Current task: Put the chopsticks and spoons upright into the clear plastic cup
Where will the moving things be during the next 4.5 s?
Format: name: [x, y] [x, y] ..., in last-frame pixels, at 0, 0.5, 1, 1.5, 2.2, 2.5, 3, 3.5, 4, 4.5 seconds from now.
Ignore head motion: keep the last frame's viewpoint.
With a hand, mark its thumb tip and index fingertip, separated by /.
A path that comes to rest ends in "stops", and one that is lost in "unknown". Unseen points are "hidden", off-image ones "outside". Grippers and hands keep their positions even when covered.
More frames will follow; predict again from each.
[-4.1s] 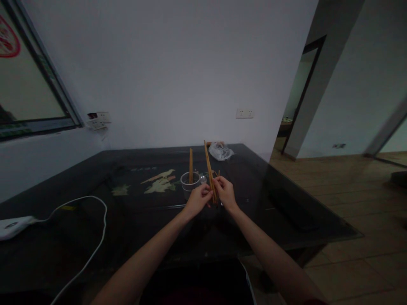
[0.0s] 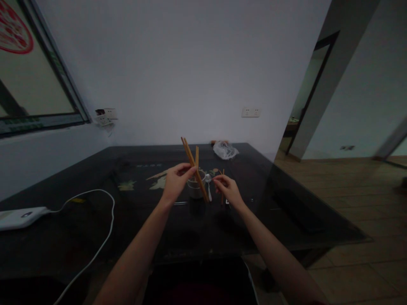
pair of wooden chopsticks: [195, 169] [185, 143] [191, 159] [193, 163] stops
left hand: [197, 168]/[195, 168] [188, 140]/[187, 142] [194, 156]/[192, 158] [195, 162]/[193, 164] [195, 166]/[193, 168] [195, 165]/[193, 168] [196, 165]/[193, 168] [190, 161]/[189, 161] [197, 163]/[199, 164] [222, 202]/[223, 203]
right hand: [214, 181]/[213, 181] [197, 193]/[204, 174] [192, 194]/[202, 175] [193, 192]/[201, 176] [194, 192]/[201, 176] [194, 192]/[200, 175] [194, 192]/[200, 175] [194, 193]/[200, 176] [201, 194]/[206, 173] [228, 179]/[228, 180]

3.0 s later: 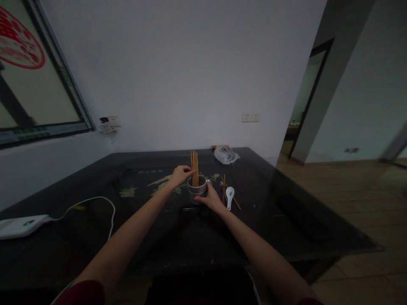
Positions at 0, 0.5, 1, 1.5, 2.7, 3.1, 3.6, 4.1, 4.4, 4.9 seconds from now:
left hand: [196, 171]/[194, 174] [190, 167]/[189, 167] [197, 170]/[199, 171] [223, 208]/[224, 210] [224, 222]/[229, 212] [224, 222]/[229, 212] [224, 221]/[229, 213] [215, 207]/[221, 208] [217, 210]/[222, 211] [219, 214]/[223, 211]
right hand: [195, 199]/[200, 181] [195, 199]/[200, 182] [201, 201]/[207, 179] [229, 184]/[229, 185] [224, 192]/[226, 193] [223, 190]/[225, 191] [224, 184]/[224, 187] [218, 187]/[219, 189] [219, 191]/[220, 193] [219, 194]/[221, 193]

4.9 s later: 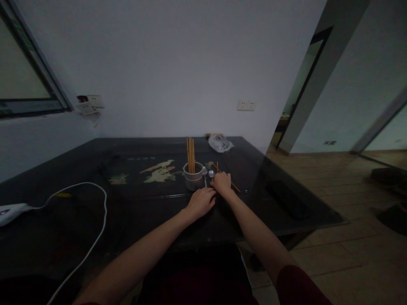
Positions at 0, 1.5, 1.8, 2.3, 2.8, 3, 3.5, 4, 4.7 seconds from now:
white ceramic soup spoon: hidden [223, 179] [215, 178] [208, 183] stops
right hand: [213, 180]/[215, 180] [223, 185]/[224, 181] [218, 185]/[216, 183] [212, 189]/[211, 187] [211, 189]/[210, 186] [211, 184]/[211, 184] [217, 178]/[222, 173] [226, 178]/[225, 176] [228, 183]/[229, 179]

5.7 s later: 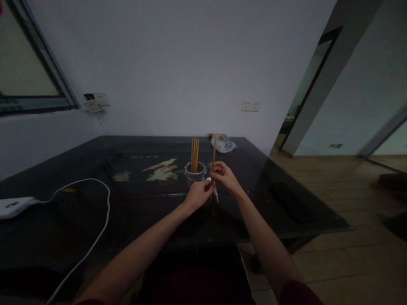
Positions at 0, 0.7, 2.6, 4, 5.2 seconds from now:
pair of wooden chopsticks: [214, 164] [226, 170] [218, 178] [199, 153] [197, 155]
left hand: [214, 185]/[213, 191] [221, 198]/[218, 202] unknown
right hand: [210, 175]/[213, 167] [225, 164]/[223, 166] [216, 172]/[217, 173] [198, 148]/[199, 151] [195, 154]/[198, 157]

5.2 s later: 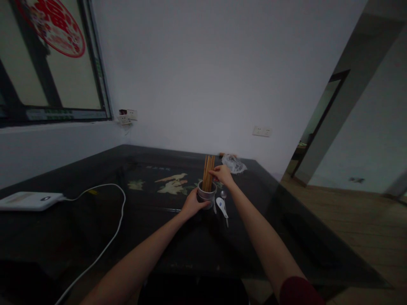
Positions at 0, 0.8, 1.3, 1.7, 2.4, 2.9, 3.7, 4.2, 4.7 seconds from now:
left hand: [209, 202]/[205, 190] [209, 201]/[205, 188] [209, 201]/[204, 189] [208, 201]/[204, 189] [209, 200]/[203, 187] [209, 200]/[202, 184] [223, 206]/[225, 198] [223, 208]/[221, 208] [223, 212]/[221, 210]
right hand: [209, 172]/[212, 175] [207, 171]/[211, 175] [209, 170]/[210, 173] [208, 169]/[209, 173] [230, 188]/[229, 190] [229, 196]/[228, 200] [230, 197]/[228, 201] [228, 199]/[227, 202] [229, 202]/[228, 203]

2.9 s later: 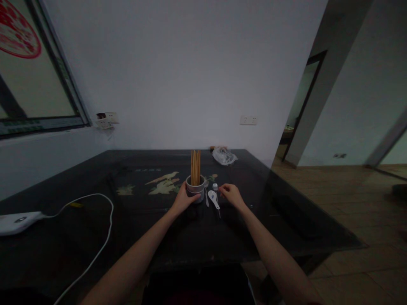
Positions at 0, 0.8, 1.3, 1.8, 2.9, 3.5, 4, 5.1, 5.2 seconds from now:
white ceramic soup spoon: [214, 198] [214, 198] [214, 199] [215, 201] [218, 194] [216, 183] [193, 163] [199, 181] [199, 181]
left hand: [200, 194]/[192, 179] [212, 198]/[214, 190] [214, 200]/[213, 200] [215, 204]/[213, 202] [218, 194]/[216, 198] [216, 181]/[213, 185] [193, 163]/[192, 164] [194, 180]/[193, 182] [194, 180]/[193, 182]
right hand: [219, 188]/[219, 192] [220, 189]/[219, 192] [219, 190]/[219, 193] [220, 193]/[219, 195] [221, 186]/[222, 191] [225, 181]/[224, 183] [206, 193]/[207, 185] [194, 197]/[200, 186] [194, 197]/[200, 186]

